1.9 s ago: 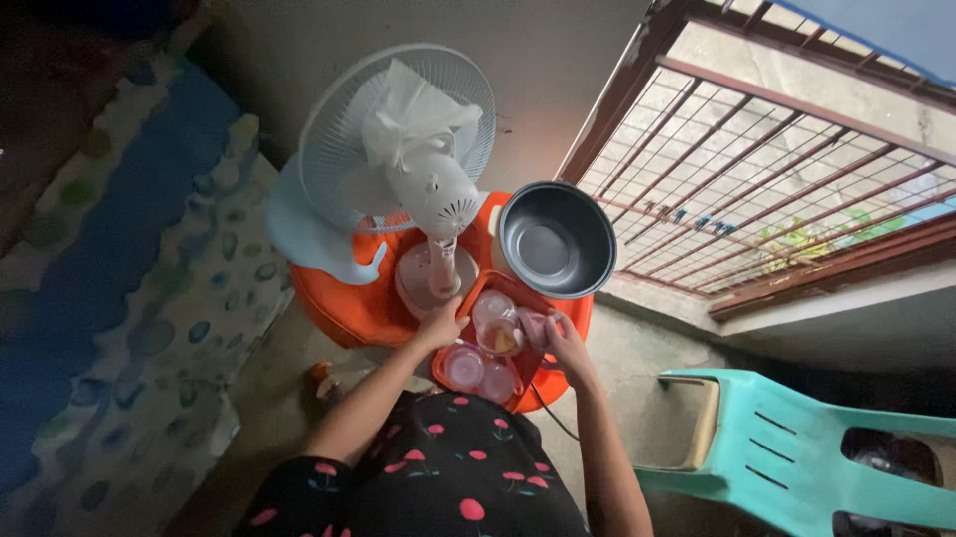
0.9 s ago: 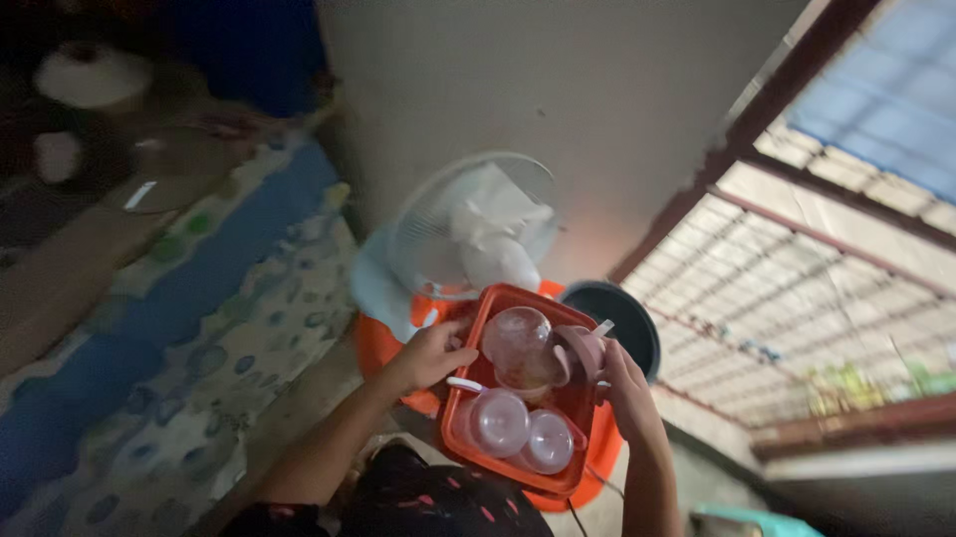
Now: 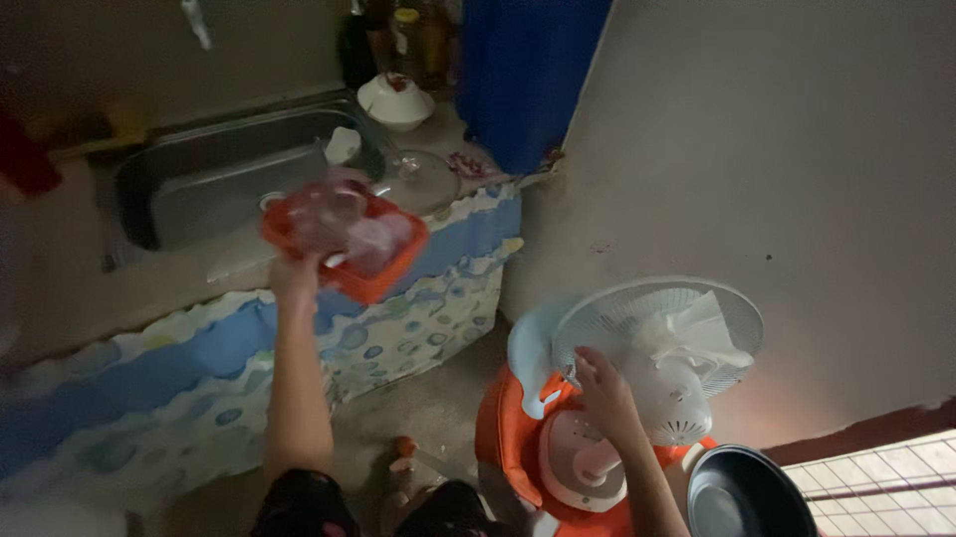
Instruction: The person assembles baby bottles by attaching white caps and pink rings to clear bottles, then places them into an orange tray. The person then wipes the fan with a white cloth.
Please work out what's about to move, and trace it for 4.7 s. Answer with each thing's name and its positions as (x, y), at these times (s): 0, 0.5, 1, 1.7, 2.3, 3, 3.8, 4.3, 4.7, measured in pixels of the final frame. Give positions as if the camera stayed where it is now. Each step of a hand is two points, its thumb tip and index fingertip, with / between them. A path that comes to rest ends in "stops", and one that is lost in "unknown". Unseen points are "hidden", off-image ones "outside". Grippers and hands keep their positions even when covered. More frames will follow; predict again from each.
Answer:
orange tray with baby bottles: (347, 236) (291, 198) (326, 200) stops
white electric fan: (651, 376) (651, 376) (651, 376) (651, 376) (651, 376) (648, 358) (624, 343) (634, 358) (634, 366)
white cloth: (687, 334) (687, 334) (687, 334) (687, 334) (687, 334) (736, 372) (669, 369) (681, 415) (643, 450)
left hand: (321, 244)/(310, 240) (295, 217)/(274, 232) (441, 235)/(436, 242) (654, 351)/(661, 349) (666, 340)/(670, 337) (670, 296)/(682, 280) (666, 354)/(660, 340) (670, 373)/(659, 371) (671, 377)/(651, 376)
right hand: (576, 368)/(570, 351) (587, 373)/(583, 360) (654, 411)/(647, 398) (720, 495)/(720, 485) (705, 461)/(713, 454) (764, 388)/(754, 389) (665, 390)/(665, 371) (643, 422)/(653, 402) (642, 460)/(653, 444)

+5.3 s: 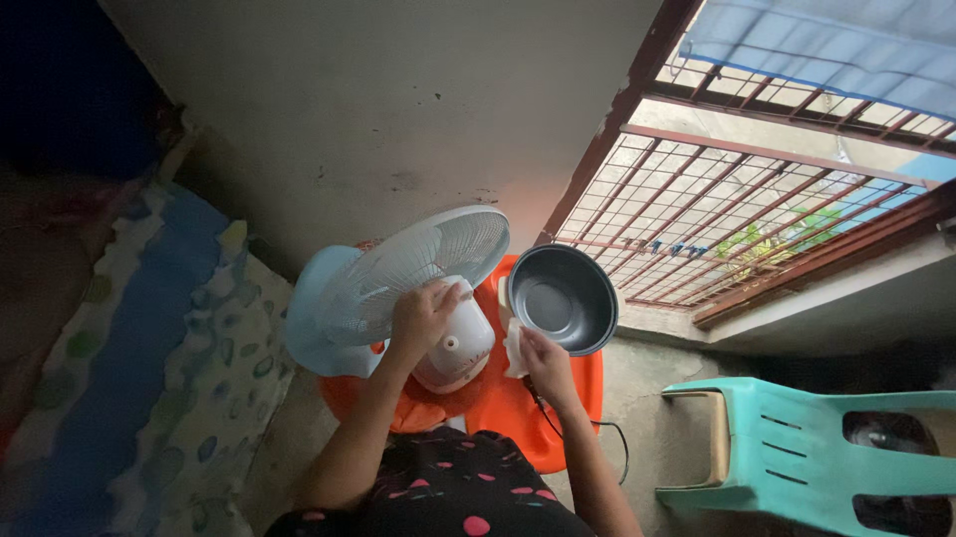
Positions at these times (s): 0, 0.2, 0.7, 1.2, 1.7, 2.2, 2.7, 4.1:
white electric fan: (430, 295) (425, 303) (405, 306) (416, 304) (413, 324) (572, 413) (869, 506) outside
white cloth: (515, 348) (502, 328) (414, 307) hidden hidden hidden hidden hidden
left hand: (459, 286)/(453, 291) (457, 290)/(448, 291) (441, 315)/(429, 295) (431, 315)/(425, 307) (437, 312)/(433, 289) (555, 355)/(561, 322) (787, 464)/(801, 433) outside
right hand: (523, 340)/(522, 328) (522, 323)/(524, 307) (457, 308)/(448, 287) (461, 290)/(458, 276) (479, 288)/(467, 263) (622, 325)/(618, 307) (860, 452)/(853, 431) outside

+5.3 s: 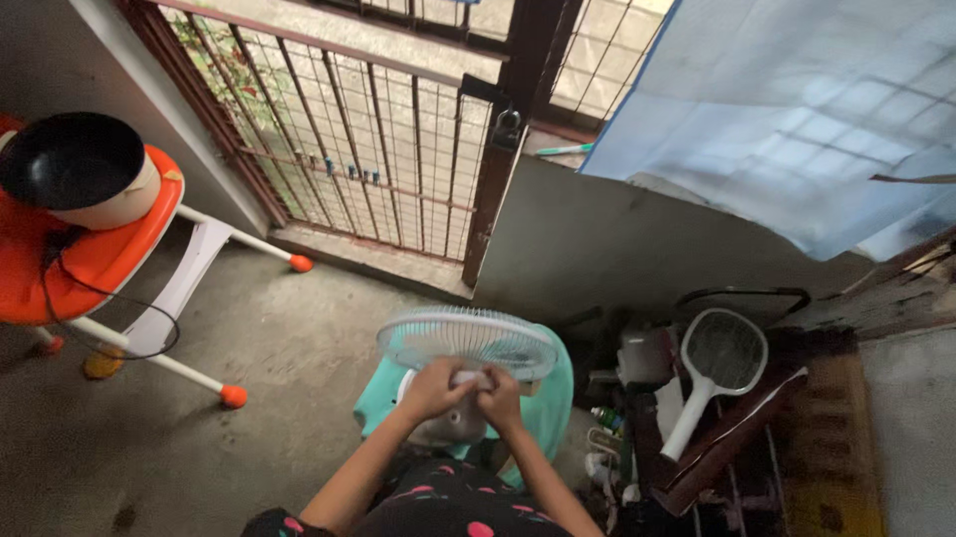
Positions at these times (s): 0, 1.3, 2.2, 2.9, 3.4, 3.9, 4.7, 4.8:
white electric fan: (463, 370) (478, 374) (479, 372) (487, 375) (489, 376) (499, 383) (493, 387) (489, 384)
white cloth: hidden (536, 346) (535, 347) (552, 375) (529, 370) (505, 328) (496, 351) (511, 362)
left hand: (473, 384)/(463, 371) (487, 309)/(489, 308) (486, 307)/(488, 303) (500, 314)/(504, 314) (502, 307)/(506, 314) (497, 310)/(511, 299) (485, 305)/(470, 279) (488, 306)/(451, 286)
right hand: (482, 385)/(483, 371) (500, 360)/(506, 330) (503, 343)/(499, 319) (525, 382)/(533, 354) (523, 384)/(542, 352) (510, 309)/(491, 312) (508, 345)/(507, 324) (520, 351)/(504, 343)

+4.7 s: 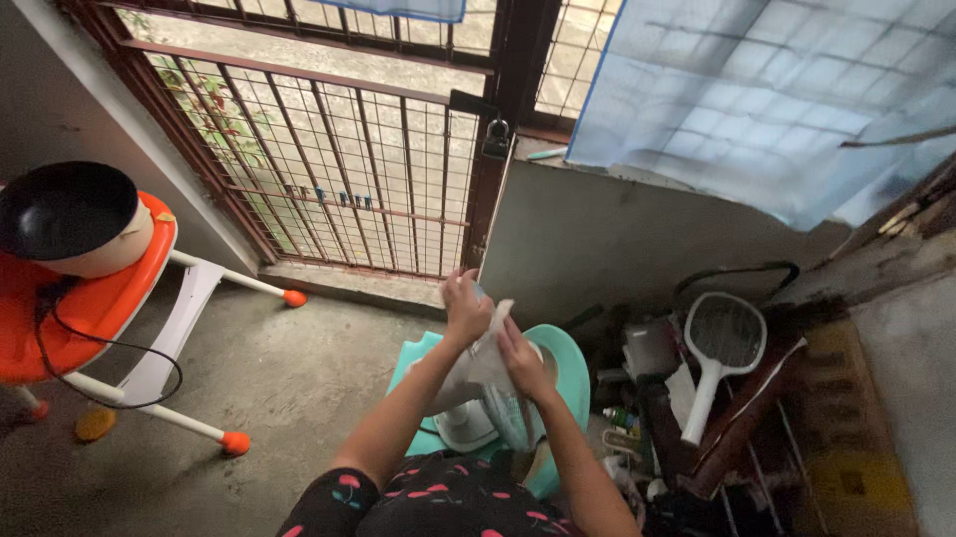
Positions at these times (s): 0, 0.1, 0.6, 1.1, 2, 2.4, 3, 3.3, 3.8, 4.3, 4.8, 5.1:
white electric fan: (487, 380) (486, 379) (466, 380) (466, 380) (464, 400) (461, 399) (465, 401) (461, 401) (456, 398) (464, 383) stops
white cloth: (491, 343) (506, 357) (497, 365) (505, 354) (511, 334) (510, 341) (512, 326) (510, 328) (508, 337) (496, 319) (490, 352) (497, 315)
left hand: (485, 298)/(472, 272) (489, 301)/(455, 280) (517, 305)/(513, 292) (492, 312)/(495, 308) (480, 344)/(479, 337) (471, 332)/(478, 341) (469, 330)/(474, 336) (467, 329)/(472, 336) (467, 329)/(471, 325) (458, 328)/(460, 330) stops
right hand: (502, 336)/(505, 318) (516, 345)/(502, 339) (496, 378)/(507, 350) (493, 362)/(505, 331) (486, 359)/(480, 367) (468, 397)/(475, 394) (470, 371)/(478, 360) (473, 377)/(476, 371) (457, 391)/(468, 384) (474, 326)/(477, 306) (455, 394)/(452, 379) (494, 320)/(485, 312)

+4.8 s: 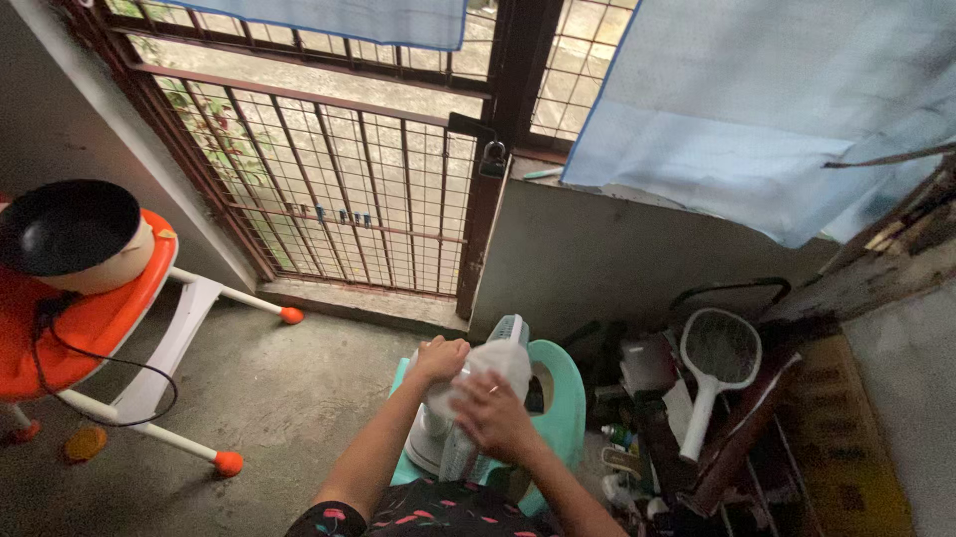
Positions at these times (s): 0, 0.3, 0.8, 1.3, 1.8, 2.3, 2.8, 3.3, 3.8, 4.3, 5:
white electric fan: (466, 406) (470, 406) (468, 401) (469, 404) (469, 413) (481, 394) (488, 396) (465, 411) (460, 404) (463, 412) (468, 404)
white cloth: (493, 373) (499, 335) (496, 391) (502, 347) (485, 375) (515, 365) (525, 360) (480, 383) (479, 372) (509, 347) (491, 342)
left hand: (464, 349)/(463, 354) (462, 351)/(458, 355) (465, 353)/(460, 358) (463, 348)/(458, 353) (465, 361)/(461, 352) (453, 333)/(445, 322) (445, 334)/(450, 335) (456, 341)/(449, 346) stops
right hand: (459, 416)/(455, 401) (496, 340)/(488, 332) (467, 449)/(457, 407) (519, 336)/(520, 316) (495, 386)/(494, 354) (531, 381)/(525, 364) (549, 350)/(547, 328) (490, 374)/(499, 346) (468, 378)/(472, 355) (462, 399)/(469, 377) (495, 348)/(486, 330)

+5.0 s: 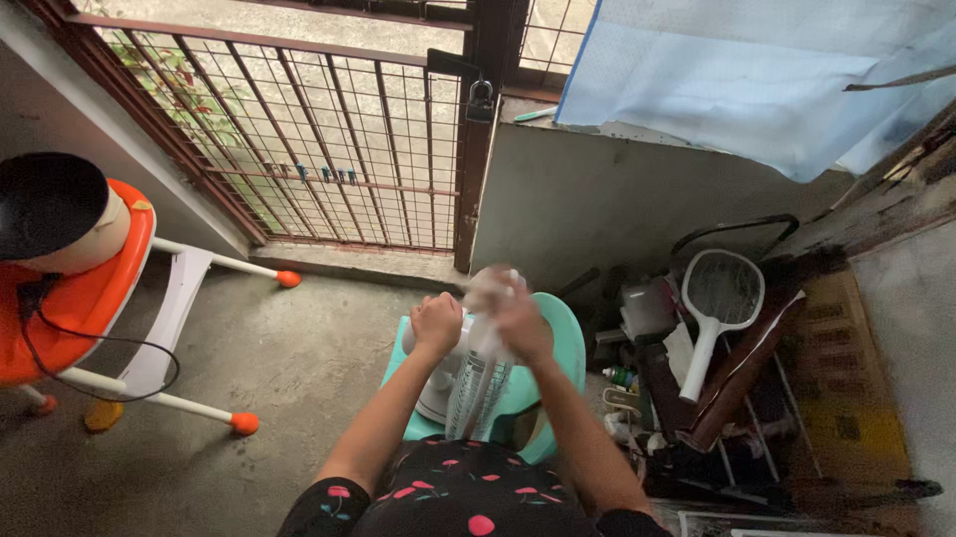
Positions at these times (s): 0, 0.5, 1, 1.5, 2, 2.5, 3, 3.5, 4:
white cloth: (490, 303) (537, 308) (491, 330) (562, 477) (579, 496) (552, 290) (554, 291) (490, 325) (528, 308)
right hand: (495, 308)/(485, 291) (581, 273)/(549, 259) (499, 326)/(507, 303) (595, 473)/(591, 444) (612, 497)/(616, 467) (571, 292)/(567, 285) (565, 281)/(559, 272) (500, 325)/(498, 305) (535, 306)/(532, 299)

